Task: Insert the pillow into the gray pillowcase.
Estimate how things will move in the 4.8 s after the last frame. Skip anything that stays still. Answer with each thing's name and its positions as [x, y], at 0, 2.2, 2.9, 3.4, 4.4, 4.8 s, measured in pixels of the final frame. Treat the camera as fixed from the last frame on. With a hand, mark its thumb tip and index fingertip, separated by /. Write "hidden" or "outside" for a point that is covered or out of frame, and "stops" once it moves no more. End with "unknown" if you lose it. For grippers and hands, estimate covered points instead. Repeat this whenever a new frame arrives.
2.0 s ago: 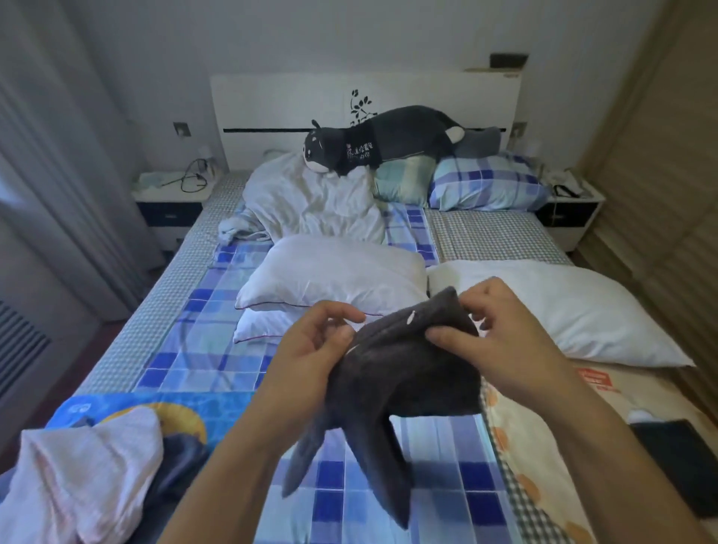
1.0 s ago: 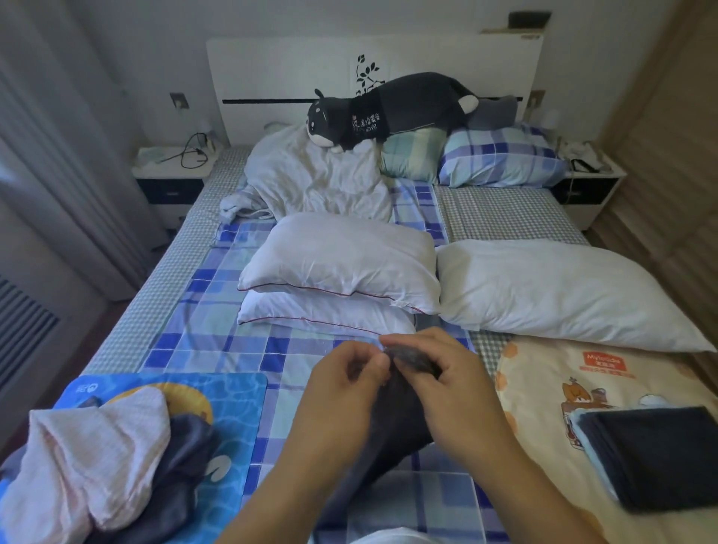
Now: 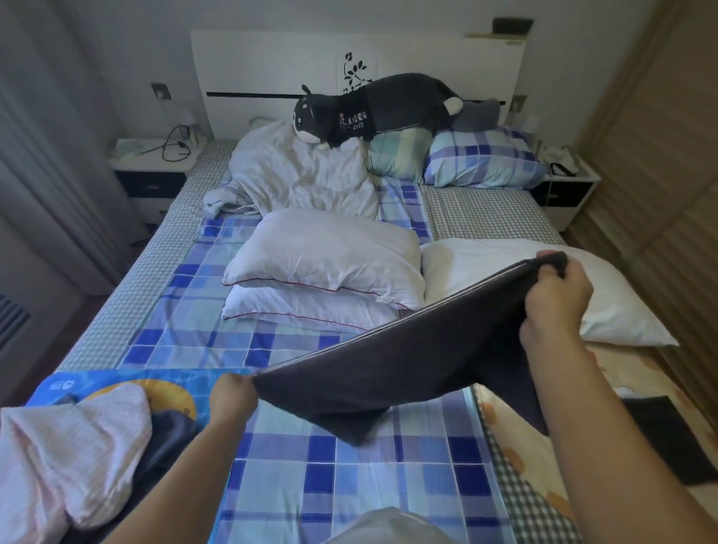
gray pillowcase: [421, 353] [392, 452] [330, 485] [220, 399] [339, 338] [350, 337]
white pillow with red piping: [328, 256] [462, 270] [456, 417] [485, 399] [419, 388] [419, 388]
left hand: [245, 388]/[250, 395] [351, 362]/[350, 349] [274, 526]/[279, 534] [91, 332]/[98, 330] [319, 241]/[336, 208] [346, 226]/[351, 226]
right hand: [544, 271]/[534, 254] [432, 160]/[445, 150] [402, 465]/[394, 413] [456, 426]/[458, 393] [324, 243]/[302, 233] [374, 203]/[355, 207]

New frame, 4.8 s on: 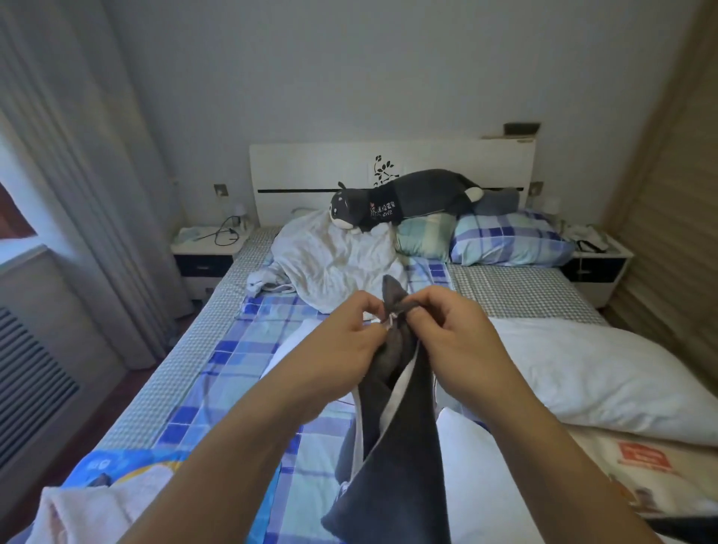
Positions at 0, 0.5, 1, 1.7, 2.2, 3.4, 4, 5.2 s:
gray pillowcase: [398, 437] [343, 415] [367, 419] [371, 449] [355, 439] [370, 461] [345, 534] [389, 518]
white pillow with red piping: [482, 488] [482, 488] [482, 488] [482, 488] [482, 488] [482, 488] [482, 488] [453, 443]
left hand: [388, 327]/[393, 327] [291, 308]/[318, 300] [303, 319]/[329, 314] [332, 338]/[344, 329] [337, 366]/[371, 321] [372, 403]/[366, 356] [351, 486]/[355, 452] [383, 430]/[389, 421]
right hand: [413, 307]/[397, 311] [413, 356]/[391, 334] [409, 356]/[382, 351] [404, 381]/[393, 384] [402, 321]/[380, 333] [411, 379]/[371, 379] [368, 481]/[355, 481] [416, 507]/[425, 418]

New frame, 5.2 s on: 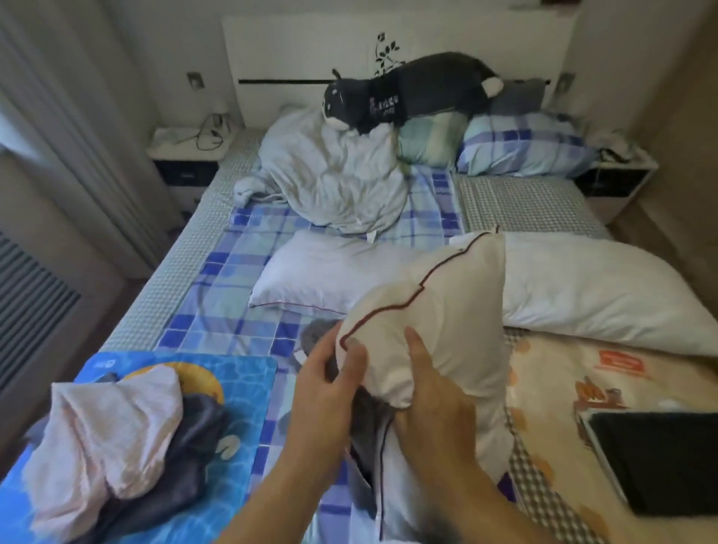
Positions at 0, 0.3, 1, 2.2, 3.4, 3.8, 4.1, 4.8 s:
gray pillowcase: [361, 426] [354, 417] [319, 396] [394, 420] [417, 400] [418, 421] [456, 416] [446, 382]
white pillow with red piping: [438, 359] [467, 459] [529, 438] [563, 442] [544, 448] [548, 451] [588, 451] [510, 410]
left hand: [364, 339]/[371, 329] [388, 359]/[396, 341] [337, 331]/[333, 295] [426, 351]/[447, 319] [408, 364]/[394, 346] [443, 381]/[424, 340] [425, 374]/[454, 378] [393, 327]/[399, 315]
right hand: [397, 408]/[412, 327] [396, 370]/[396, 292] [386, 371]/[386, 358] [501, 369]/[487, 344] [475, 347]/[455, 339] [467, 348]/[438, 335] [490, 302]/[485, 299] [591, 261]/[565, 302]

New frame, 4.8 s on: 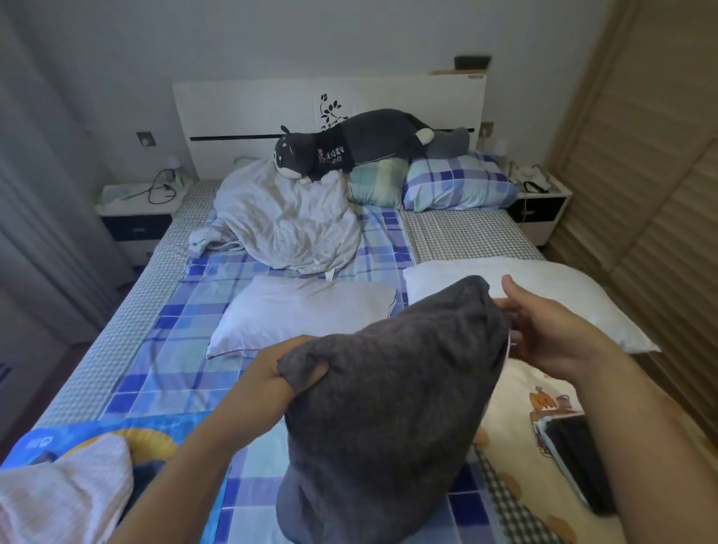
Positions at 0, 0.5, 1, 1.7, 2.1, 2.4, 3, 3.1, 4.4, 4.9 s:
gray pillowcase: [387, 404] [378, 399] [376, 391] [330, 363] [322, 327] [338, 321] [319, 368] [323, 366] [458, 455] [452, 453]
white pillow with red piping: [421, 415] [429, 448] [414, 446] [363, 428] [364, 436] [369, 419] [380, 438] [369, 436] [346, 497] [355, 518]
left hand: [332, 358]/[339, 347] [302, 352]/[306, 332] [278, 338]/[289, 319] [263, 337]/[228, 314] [355, 386]/[346, 353] [332, 360]/[344, 338] [357, 443]/[361, 451] [322, 456]/[332, 451] outside/[394, 523] [329, 458]/[326, 447]
right hand: [496, 282]/[482, 319] [479, 328]/[488, 335] [504, 300]/[496, 300] [426, 349]/[429, 354] [408, 386]/[396, 386] [431, 362]/[424, 358] [373, 345]/[394, 313] [379, 333]/[403, 339] [363, 430]/[375, 416] [406, 449]/[405, 432]

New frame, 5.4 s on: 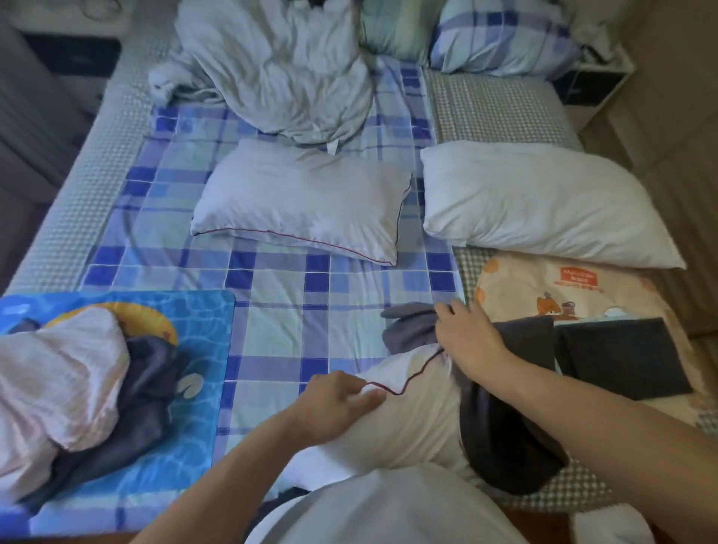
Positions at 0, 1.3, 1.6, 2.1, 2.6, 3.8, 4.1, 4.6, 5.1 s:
gray pillowcase: [505, 415] [369, 305] [368, 286] [384, 294] [411, 287] [405, 287] [406, 277] [416, 290] [408, 287]
white pillow with red piping: [398, 426] [326, 424] [332, 432] [339, 408] [351, 409] [350, 412] [353, 413] [351, 422] [343, 414]
left hand: [384, 389]/[353, 407] [361, 325]/[344, 290] [343, 332]/[343, 305] [344, 311]/[359, 289] [364, 289]/[395, 280] [381, 297]/[402, 285] [395, 318]/[431, 302] [374, 310]/[396, 314] [368, 311]/[392, 287]
right hand: [451, 331]/[448, 326] [370, 315]/[374, 306] [398, 339]/[395, 300] [415, 306]/[392, 278] [405, 297]/[407, 298] [430, 296]/[398, 291] [427, 292]/[425, 277] [418, 335]/[380, 327] [413, 314]/[388, 311]

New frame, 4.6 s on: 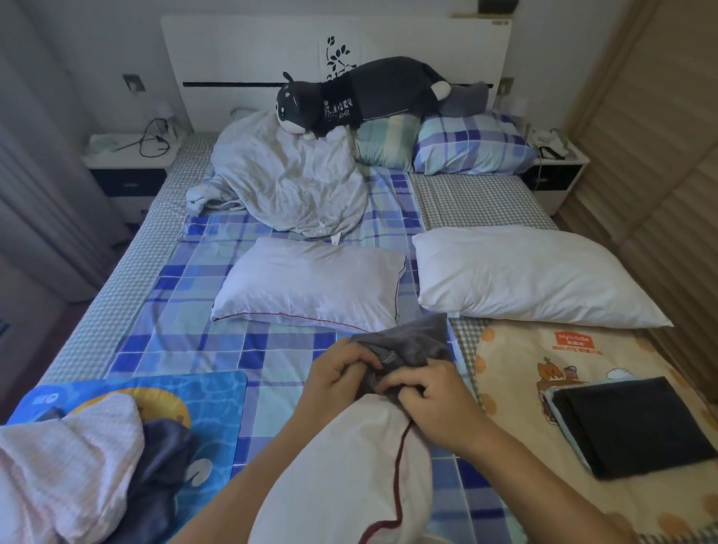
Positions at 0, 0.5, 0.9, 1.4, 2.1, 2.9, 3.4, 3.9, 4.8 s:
gray pillowcase: [398, 350] [393, 349] [385, 363] [387, 361] [388, 360] [402, 330] [390, 349] [397, 355] [422, 364]
white pillow with red piping: [350, 471] [344, 468] [340, 476] [335, 474] [328, 468] [340, 446] [343, 466] [349, 464] [360, 482]
left hand: [366, 369]/[382, 370] [361, 371]/[380, 350] [346, 370]/[364, 338] [352, 357]/[368, 339] [327, 349]/[327, 330] [348, 410]/[370, 379] [359, 378]/[361, 371] [350, 389]/[354, 387] [362, 418]/[340, 391]
right hand: [404, 389]/[372, 384] [400, 373]/[379, 371] [399, 375]/[392, 373] [399, 378]/[402, 352] [396, 373]/[386, 325] [368, 347]/[382, 297] [372, 367]/[370, 320] [363, 392]/[345, 344] [369, 401]/[346, 397]

